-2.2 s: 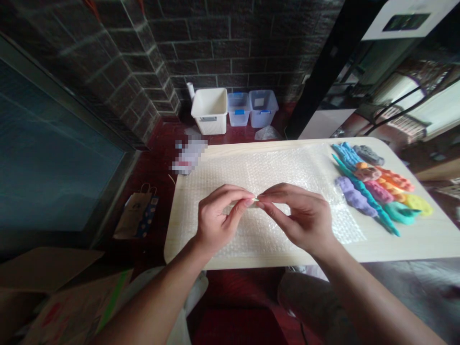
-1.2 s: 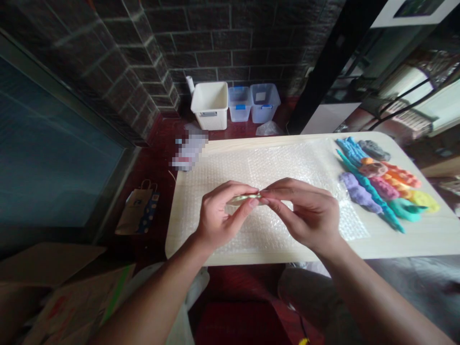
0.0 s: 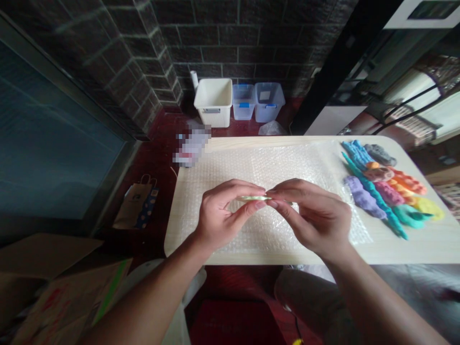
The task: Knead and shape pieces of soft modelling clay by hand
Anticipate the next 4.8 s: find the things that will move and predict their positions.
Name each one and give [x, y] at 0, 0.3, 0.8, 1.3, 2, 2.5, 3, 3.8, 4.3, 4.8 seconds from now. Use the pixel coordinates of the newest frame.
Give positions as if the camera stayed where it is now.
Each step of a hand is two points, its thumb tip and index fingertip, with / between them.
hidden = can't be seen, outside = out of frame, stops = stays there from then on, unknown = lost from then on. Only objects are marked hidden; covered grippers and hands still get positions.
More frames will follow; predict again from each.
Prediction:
pale green clay piece: [254, 198] [261, 197] [257, 198] [255, 198] [258, 198] [261, 199] [260, 198] [259, 199] [262, 201] [263, 205]

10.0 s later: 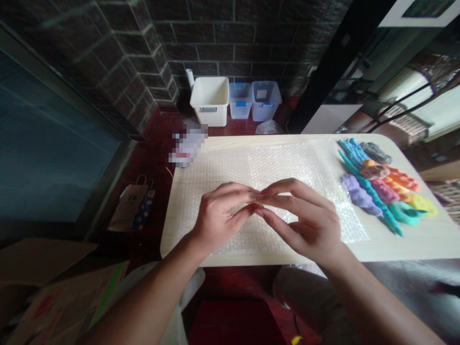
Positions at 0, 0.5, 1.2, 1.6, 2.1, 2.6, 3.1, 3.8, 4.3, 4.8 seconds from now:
pale green clay piece: [256, 202] [258, 193] [260, 184] [255, 183] [259, 198] [260, 200] [261, 199] [263, 203] [261, 197] [260, 185]
left hand: [257, 204]/[265, 200] [254, 199]/[261, 193] [249, 187]/[245, 178] [250, 190]/[245, 181] [259, 202]/[254, 197] [262, 201]/[256, 197] [261, 201]/[256, 190] [265, 208]/[261, 199] [258, 198]/[257, 194] [243, 188]/[241, 179]
right hand: [264, 211]/[257, 203] [267, 203]/[273, 174] [269, 192]/[267, 191] [264, 200]/[261, 190] [259, 202]/[264, 201] [259, 201]/[264, 200] [261, 198]/[263, 199] [256, 204]/[262, 198] [258, 201]/[260, 197] [266, 197]/[266, 187]

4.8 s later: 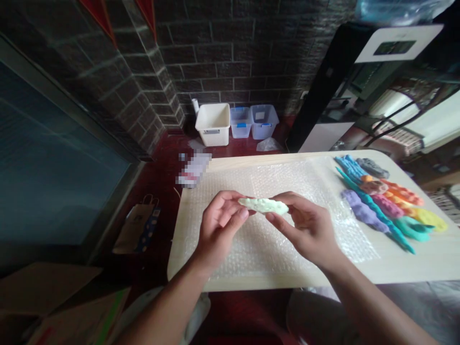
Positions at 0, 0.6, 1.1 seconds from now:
pale green clay piece: [263, 205] [259, 214] [261, 216]
left hand: [247, 208]/[245, 200] [244, 215]/[236, 210] [251, 218]/[239, 207]

